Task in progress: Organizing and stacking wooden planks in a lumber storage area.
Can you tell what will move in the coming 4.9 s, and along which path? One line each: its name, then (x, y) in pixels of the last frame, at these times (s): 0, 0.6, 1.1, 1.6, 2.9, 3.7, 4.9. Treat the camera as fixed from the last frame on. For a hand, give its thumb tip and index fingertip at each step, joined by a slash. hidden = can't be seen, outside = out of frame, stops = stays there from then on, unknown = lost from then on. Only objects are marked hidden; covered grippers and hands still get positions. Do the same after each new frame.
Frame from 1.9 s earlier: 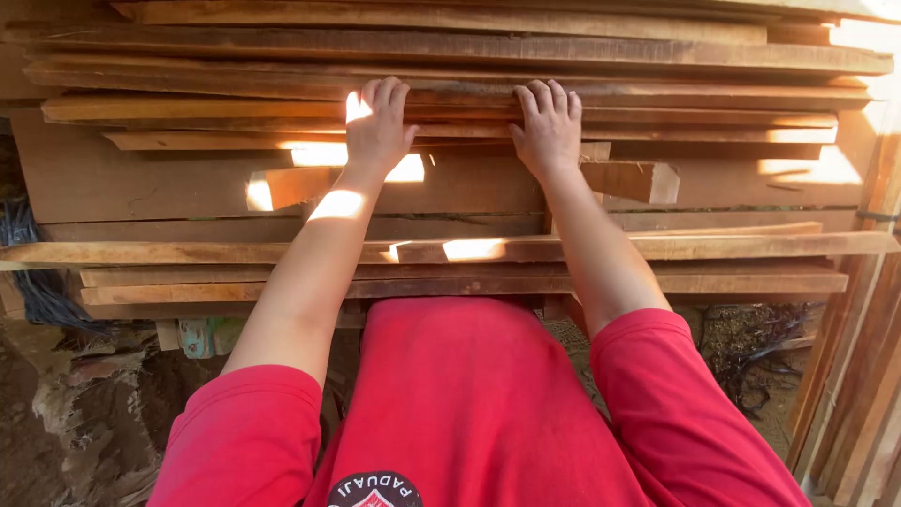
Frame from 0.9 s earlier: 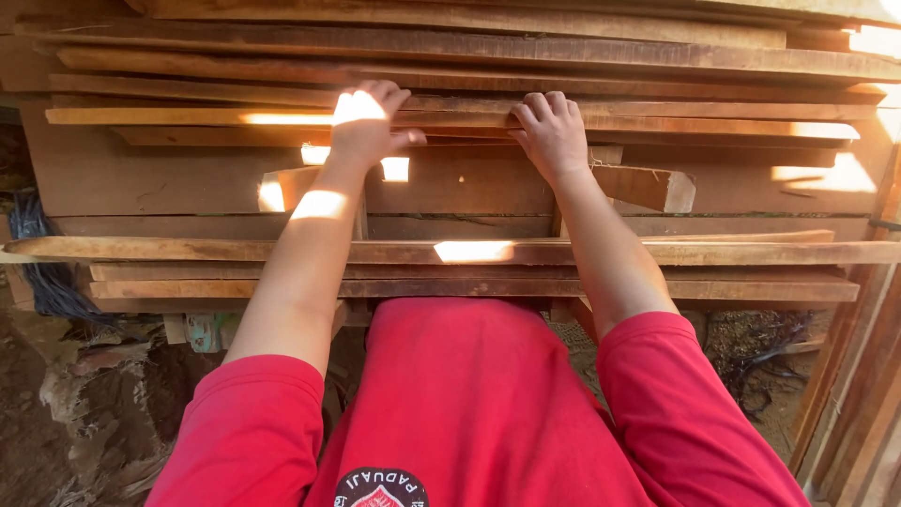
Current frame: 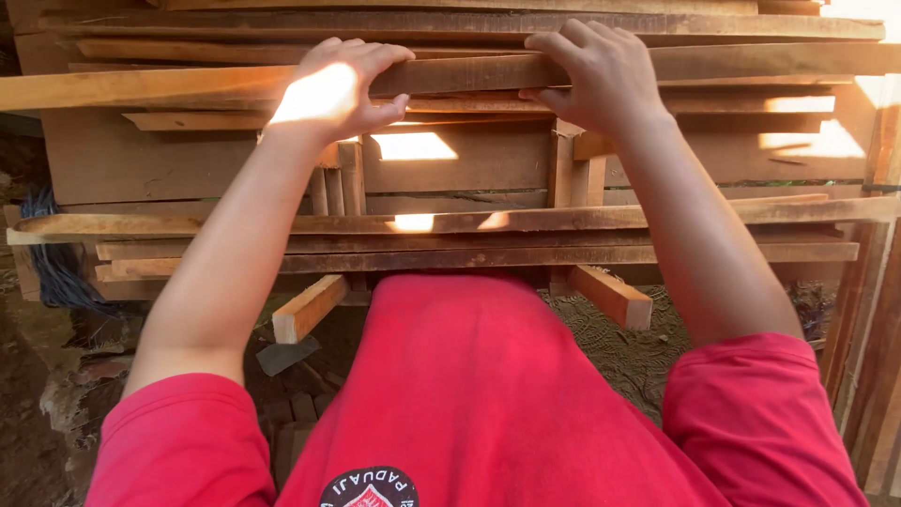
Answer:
light brown square-ended wooden plank: (465, 75) (461, 166) (467, 174) (461, 191) (437, 284) (453, 280) (455, 274)
left hand: (397, 99)/(404, 52) (427, 179)/(423, 152) (425, 188)/(430, 164) (436, 176)/(422, 192) (413, 301)/(415, 271) (419, 293)/(411, 276) (424, 286)/(421, 270)
right hand: (534, 86)/(533, 36) (516, 184)/(516, 153) (505, 189)/(506, 162) (474, 179)/(495, 192) (477, 297)/(481, 267) (479, 293)/(490, 273) (476, 289)/(485, 269)

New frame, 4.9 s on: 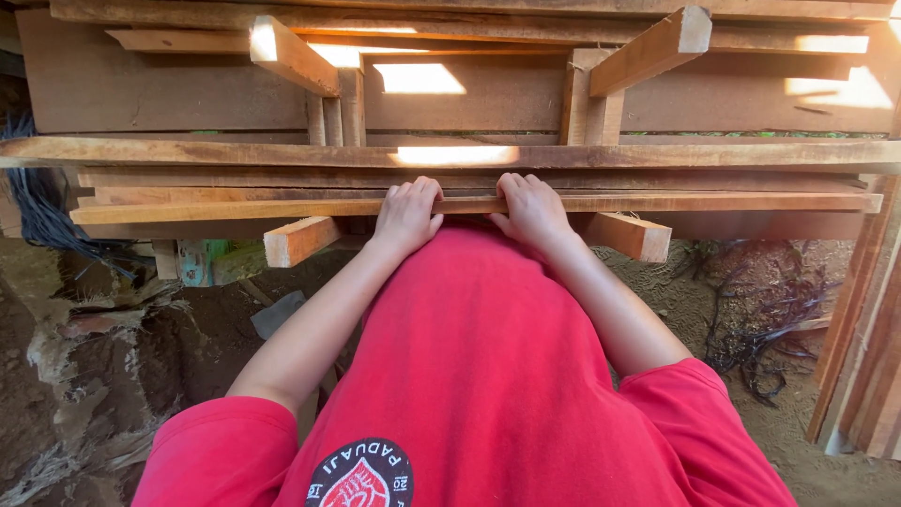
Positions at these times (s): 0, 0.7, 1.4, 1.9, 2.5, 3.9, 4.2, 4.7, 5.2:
light brown square-ended wooden plank: (472, 204) (468, 200) (470, 199) (466, 199) (465, 200) (489, 195) stops
left hand: (438, 219)/(436, 201) (450, 216)/(445, 188) (447, 216)/(450, 189) (452, 212)/(453, 183) (452, 213)/(448, 183) (441, 167)/(431, 135) (448, 160)/(429, 133) (437, 12)/outside outside
right hand: (493, 219)/(504, 197) (487, 215)/(496, 188) (493, 219)/(489, 187) (489, 216)/(485, 187) (452, 169)/(467, 140) (487, 159)/(502, 138) (483, 150)/(502, 136) outside outside

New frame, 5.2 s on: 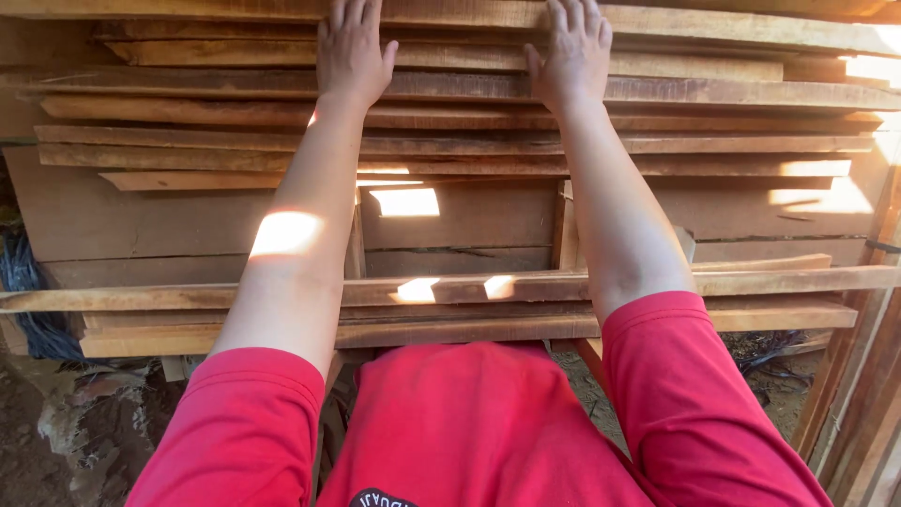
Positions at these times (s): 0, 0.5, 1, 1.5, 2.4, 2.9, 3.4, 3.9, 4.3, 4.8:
wooden plank with a pointed end: (465, 14) (466, 43) (496, 142) (489, 301) (471, 240) (477, 270) (467, 279) (467, 279) (467, 279) (457, 281)
long wooden plank with a dark middle: (453, 290) (453, 290) (453, 290) (453, 290) (453, 290) (453, 290) (464, 298) (455, 266) (452, 257) (442, 276)
left hand: (389, 40)/outside (378, 53)/(375, 23) (436, 136)/(362, 164) (425, 325)/(423, 281) (434, 257)/(429, 243) (447, 257)/(435, 263) (465, 298)/(445, 262) (442, 275)/(439, 251) (446, 259)/(438, 232) (429, 281)/(428, 270)
right hand: (530, 44)/outside (519, 53)/(548, 30) (569, 138)/(630, 171) (574, 330)/(577, 284) (522, 255)/(519, 231) (486, 256)/(506, 274) (491, 277)/(492, 259) (490, 278)/(490, 254) (479, 263)/(484, 235) (495, 291)/(493, 269)

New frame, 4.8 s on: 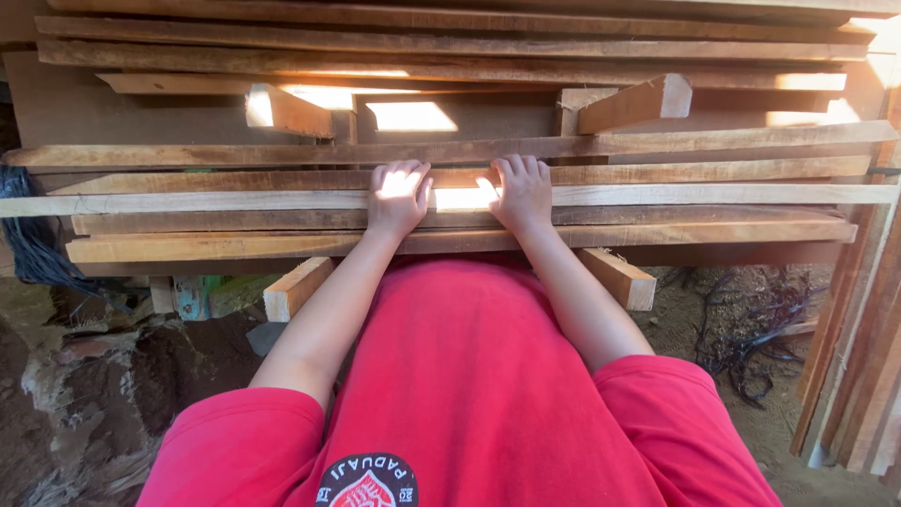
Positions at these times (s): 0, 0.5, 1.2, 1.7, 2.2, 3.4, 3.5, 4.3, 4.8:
wooden plank with a pointed end: (459, 177) (457, 177) (459, 183) (453, 202) stops
left hand: (431, 178)/(430, 166) (432, 187)/(426, 172) (436, 195)/(423, 168) (435, 215)/(423, 194) (425, 219)/(415, 200) (429, 218)/(418, 201) (429, 216)/(417, 202) (430, 241)/(428, 193) (431, 238)/(428, 194)
right hand: (496, 193)/(494, 167) (489, 200)/(497, 170) (487, 205)/(486, 170) (469, 212)/(479, 198) (466, 224)/(469, 202) (478, 216)/(485, 199) (478, 215)/(486, 197) (493, 243)/(489, 193) (491, 240)/(492, 192)

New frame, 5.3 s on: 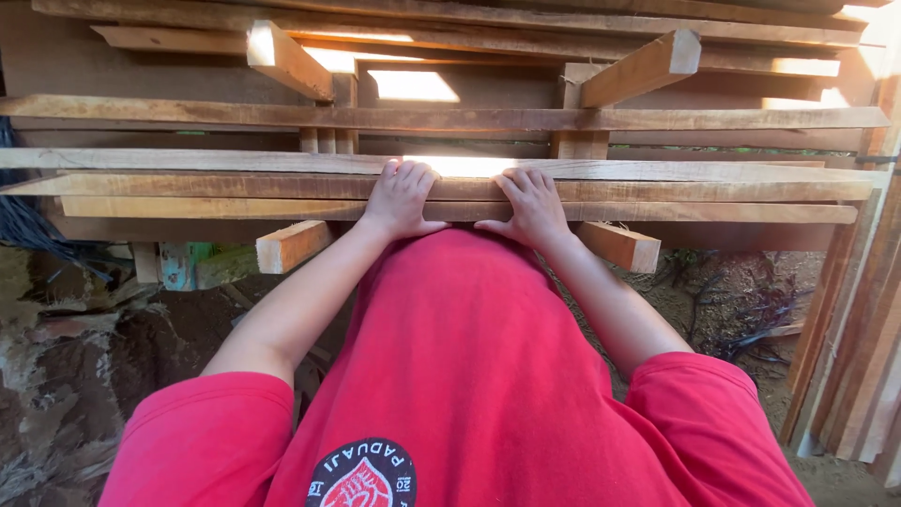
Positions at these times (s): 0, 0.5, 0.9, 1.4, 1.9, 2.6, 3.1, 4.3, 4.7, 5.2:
long wooden plank with a dark middle: (448, 118) (448, 118) (429, 148) (430, 148) (433, 157) (448, 160) (452, 154) (456, 156) stops
left hand: (442, 225)/(434, 176) (457, 217)/(460, 182) (464, 218)/(467, 182) (461, 218)/(467, 182) (462, 213)/(465, 180) (461, 219)/(458, 151) (454, 178)/(439, 144) (456, 213)/(452, 152) stops
right hand: (480, 228)/(495, 179) (449, 105)/(467, 90) (449, 131)/(474, 152) (453, 152)/(469, 144) (449, 162)/(468, 153) (455, 158)/(478, 159) (455, 155)/(470, 149) (462, 162)/(489, 150) (461, 165)/(487, 148) (452, 158)/(486, 163)

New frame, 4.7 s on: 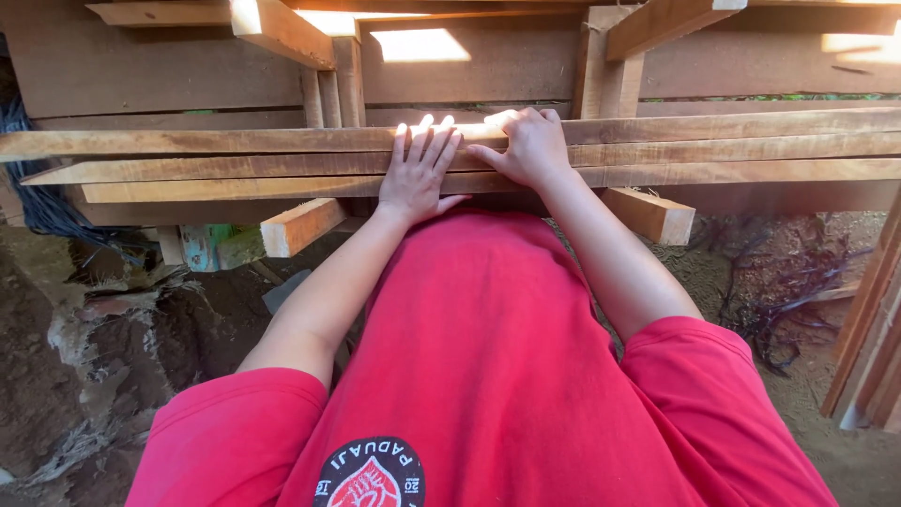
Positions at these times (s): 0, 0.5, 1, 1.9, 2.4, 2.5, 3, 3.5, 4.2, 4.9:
light brown square-ended wooden plank: (486, 182) (486, 182) (486, 182) (486, 182) (486, 182) (486, 182) (458, 193) (477, 197) (472, 161) (487, 159)
wooden plank with a pointed end: (476, 161) (476, 161) (476, 161) (476, 161) (476, 161) (476, 161) (445, 170) (465, 175) (459, 136) (476, 134)
long wooden plank with a dark middle: (465, 137) (469, 136) (451, 140) (454, 135) (449, 143) (449, 143) (430, 145) (453, 149) (449, 110) (465, 109)
left hand: (465, 200)/(460, 133) (464, 199)/(453, 133) (480, 197)/(454, 124) (467, 195)/(455, 120) (410, 204)/(416, 210) (393, 210)/(402, 227) (358, 153)/(379, 185) (374, 153)/(395, 185) (360, 114)/(377, 148) (488, 186)/(499, 89)
right hand: (469, 151)/(498, 128) (458, 146)/(498, 146) (461, 147)/(499, 144) (491, 144)/(494, 140) (541, 205)/(535, 209) (543, 194)/(547, 204) (535, 153)/(529, 185) (556, 145)/(541, 170) (569, 104)/(543, 140) (604, 126)/(574, 134)

